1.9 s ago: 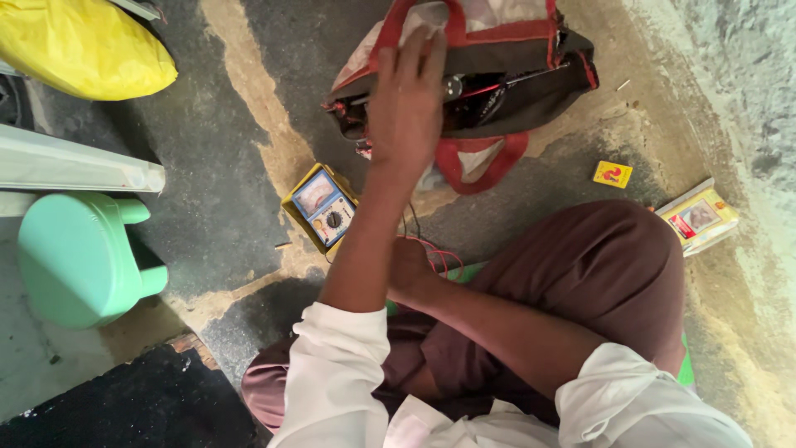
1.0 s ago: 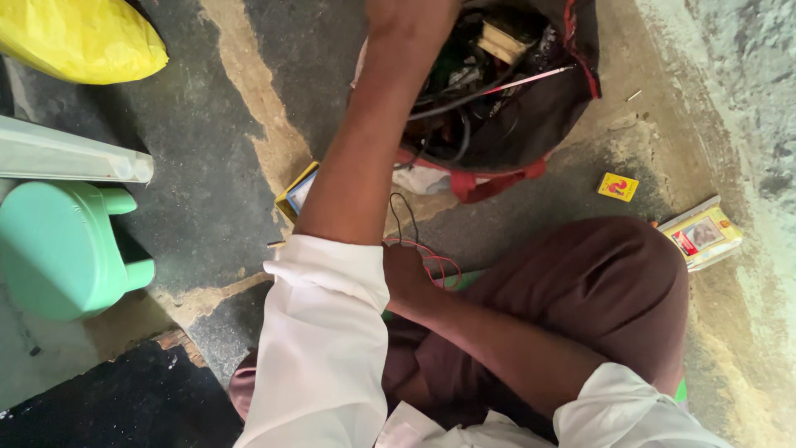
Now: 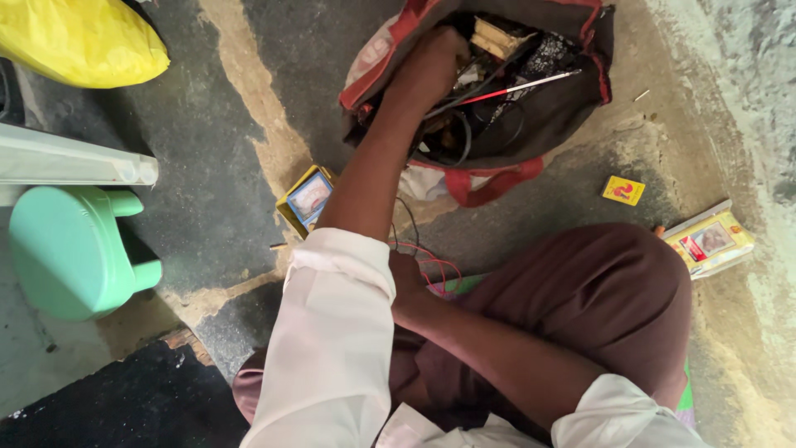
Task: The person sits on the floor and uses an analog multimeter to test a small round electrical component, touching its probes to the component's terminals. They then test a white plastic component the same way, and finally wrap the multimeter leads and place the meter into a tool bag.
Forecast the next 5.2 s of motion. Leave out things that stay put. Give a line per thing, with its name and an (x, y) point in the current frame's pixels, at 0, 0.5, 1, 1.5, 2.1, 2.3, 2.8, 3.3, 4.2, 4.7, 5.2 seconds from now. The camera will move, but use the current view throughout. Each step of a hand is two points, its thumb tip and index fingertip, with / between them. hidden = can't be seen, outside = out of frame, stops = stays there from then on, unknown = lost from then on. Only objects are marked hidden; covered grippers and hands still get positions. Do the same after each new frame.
white plastic socket with pins: hidden hidden hidden hidden (372, 148) (280, 231) (321, 258) (346, 281) (334, 260) (335, 240) (325, 234)
multimeter probe with red lead: (435, 265) (435, 266) (434, 266) (434, 267) (427, 262) (414, 252) (379, 256) (381, 268) (378, 250) (373, 236) (367, 235)
multimeter probe with black lead: (407, 224) (408, 228) (411, 229) (410, 229) (411, 233) (392, 218) (369, 229) (370, 254) (356, 248) (364, 254) (354, 259)
left hand: (453, 58)/(468, 52) (454, 66)/(457, 61) (465, 51)/(465, 45) (482, 65)/(463, 53) (383, 166)/(359, 141) (265, 226)/(255, 214) (325, 249)/(324, 232) (346, 254)/(358, 251) (340, 243)/(344, 237) (342, 246)/(331, 223) (331, 247)/(316, 215)
right hand: (357, 283)/(360, 274) (354, 282)/(361, 283) (353, 287)/(358, 283) (355, 287)/(360, 285) (360, 290)/(366, 282) (367, 278)/(364, 262) (370, 265)/(372, 252) (380, 289)/(355, 237) (370, 262)/(359, 235) (372, 235)/(370, 230) (368, 239)/(366, 234)

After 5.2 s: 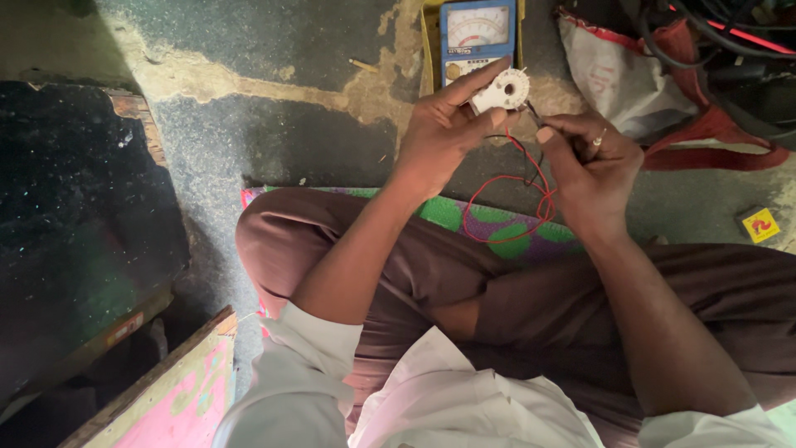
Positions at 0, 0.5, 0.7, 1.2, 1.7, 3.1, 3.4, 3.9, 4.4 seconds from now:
white plastic socket with pins: (502, 92) (491, 99) (494, 106) (495, 111) (495, 113) (496, 119) stops
multimeter probe with red lead: (547, 127) (547, 130) (548, 134) (550, 143) (550, 146) (558, 151) (556, 152) (561, 150) (566, 143)
left hand: (503, 114)/(505, 59) (499, 121)/(487, 82) (508, 122)/(512, 83) (510, 123)/(509, 89) (511, 129)/(512, 95) (513, 130)/(513, 105) (513, 129)/(513, 106) (512, 132)/(512, 107) (513, 136)/(512, 111)
right hand: (546, 133)/(548, 125) (538, 140)/(542, 130) (536, 137)/(540, 127) (528, 141)/(533, 133) (525, 142)/(529, 134) (528, 137)/(531, 118) (527, 137)/(529, 119) (536, 137)/(536, 121) (542, 132)/(545, 120)

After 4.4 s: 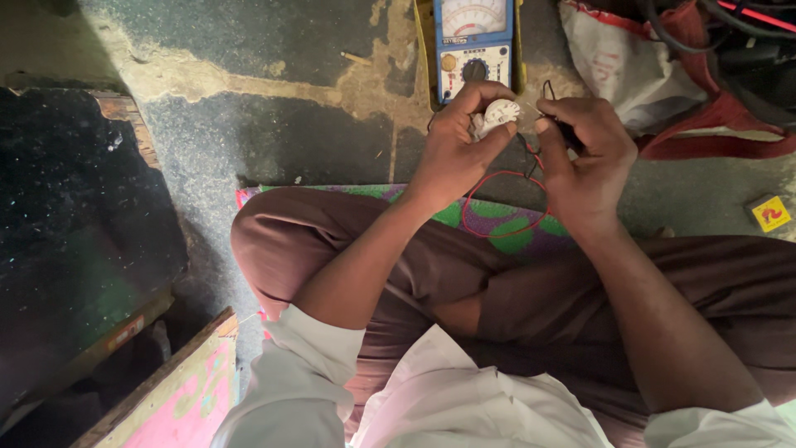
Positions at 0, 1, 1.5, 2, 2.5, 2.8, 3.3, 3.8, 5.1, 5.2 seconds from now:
white plastic socket with pins: (498, 116) (494, 110) (490, 105) (502, 94) (508, 82) (514, 85) (510, 87) (513, 86) (522, 123) (522, 123)
multimeter probe with red lead: (567, 134) (636, 123) (585, 149) (576, 156) (580, 160) (577, 163) (572, 168) (566, 167) (586, 175) (585, 175)
multimeter probe with black lead: (526, 147) (524, 145) (519, 132) (528, 150) (531, 152) (529, 150) (528, 147) (526, 139) (529, 151) (528, 151)
left hand: (512, 128)/(511, 102) (507, 121)/(498, 95) (506, 116)/(498, 95) (482, 112)/(498, 84) (500, 109)/(503, 73) (512, 124)/(501, 86) (513, 129)/(498, 92) (510, 122)/(498, 93) (510, 151)/(513, 116) (510, 150)/(513, 116)
right hand: (543, 124)/(546, 111) (627, 100)/(645, 62) (528, 137)/(546, 106) (548, 128)/(544, 116) (549, 127)/(545, 118) (546, 131)/(543, 122) (535, 133)/(535, 126) (535, 132)/(532, 118) (544, 148)/(558, 132) (544, 149)/(557, 131)

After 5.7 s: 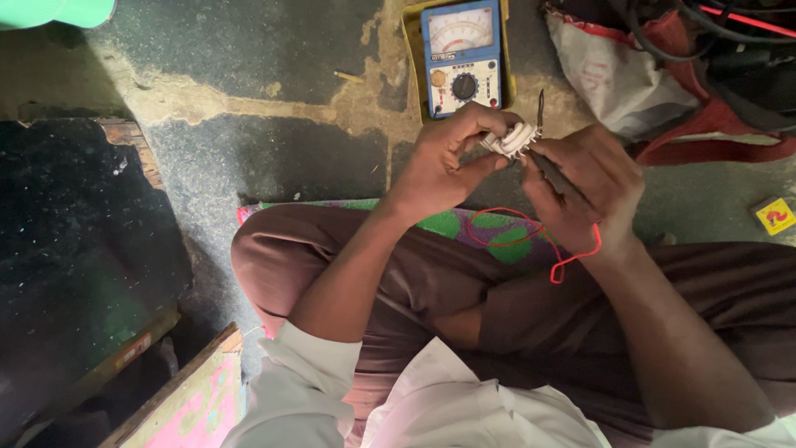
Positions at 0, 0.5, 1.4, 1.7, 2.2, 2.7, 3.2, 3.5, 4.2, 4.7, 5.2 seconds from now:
white plastic socket with pins: (512, 139) (518, 138) (513, 121) (514, 123) (515, 123) (515, 123) (505, 115) (503, 110) (499, 109) (495, 103) (496, 101)
multimeter probe with red lead: (560, 184) (585, 176) (567, 188) (550, 191) (544, 185) (543, 183) (546, 178) (553, 186) (584, 183) stops
multimeter probe with black lead: (540, 112) (537, 105) (528, 94) (531, 94) (533, 95) (538, 95) (546, 106) (542, 110) (529, 171) stops
left hand: (503, 161)/(508, 135) (509, 154)/(506, 118) (488, 142)/(492, 94) (486, 145)/(493, 97) (490, 147)/(494, 99) (489, 149)/(495, 103) (505, 145)/(490, 99) (498, 141)/(497, 91) (489, 139)/(505, 73) (472, 111)/(509, 79) (479, 118)/(505, 78)
right hand: (526, 160)/(538, 145) (535, 160)/(548, 148) (542, 165)/(551, 144) (524, 165)/(529, 145) (521, 163)/(527, 146) (522, 161)/(527, 144) (511, 153)/(515, 137) (515, 155)/(519, 141) (545, 142)/(554, 129) stops

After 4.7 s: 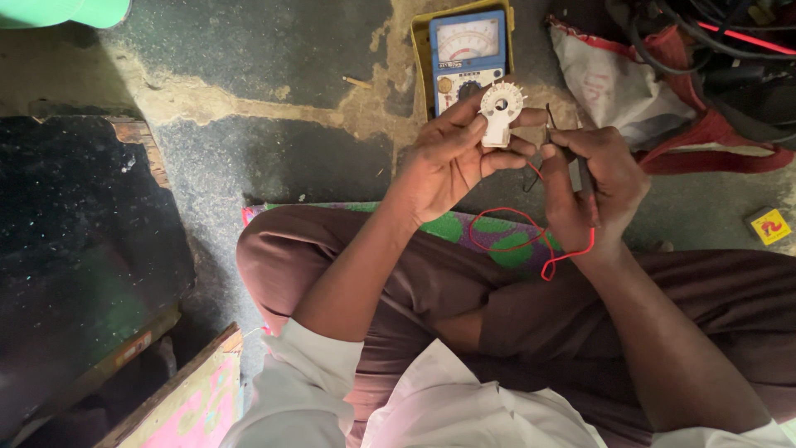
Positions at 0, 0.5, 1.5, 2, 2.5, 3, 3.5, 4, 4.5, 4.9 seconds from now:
white plastic socket with pins: (500, 111) (502, 109) (506, 121) (502, 127) (517, 131) (522, 130) (528, 125) stops
multimeter probe with red lead: (587, 189) (588, 189) (572, 190) (575, 192) (573, 187) (587, 182) (558, 200) (554, 199) (554, 198) (545, 204)
multimeter probe with black lead: (530, 178) (530, 178) (525, 174) (524, 178) (526, 182) (528, 177) (512, 145) (511, 148) stops
left hand: (478, 118)/(514, 88) (485, 125)/(511, 87) (508, 145)/(509, 84) (520, 160)/(514, 92) (524, 161)/(522, 108) (499, 133)/(507, 116) (504, 139)/(509, 125) (502, 138)/(508, 123) (497, 133)/(512, 127) (499, 134)/(512, 130)
right hand: (551, 147)/(556, 138) (552, 146)/(557, 141) (532, 154)/(537, 142) (536, 157)/(540, 149) (538, 152)/(540, 142) (552, 140)/(557, 135) (530, 157)/(535, 143) (530, 157)/(531, 143) (528, 157)/(533, 144) (523, 160)/(525, 145)

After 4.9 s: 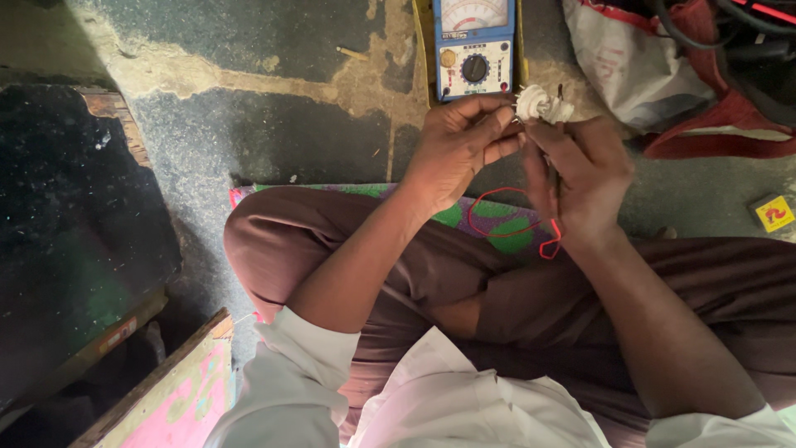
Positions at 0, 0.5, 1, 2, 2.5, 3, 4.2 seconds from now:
multimeter probe with red lead: (552, 187) (544, 185) (544, 185) (577, 159) (573, 154) (545, 183) (546, 182)
right hand: (529, 139)/(533, 123) (533, 150)/(533, 133) (527, 147)/(529, 127) (544, 131)/(557, 119) (540, 132)/(555, 120) (524, 142)/(528, 120) (527, 138)/(529, 121)

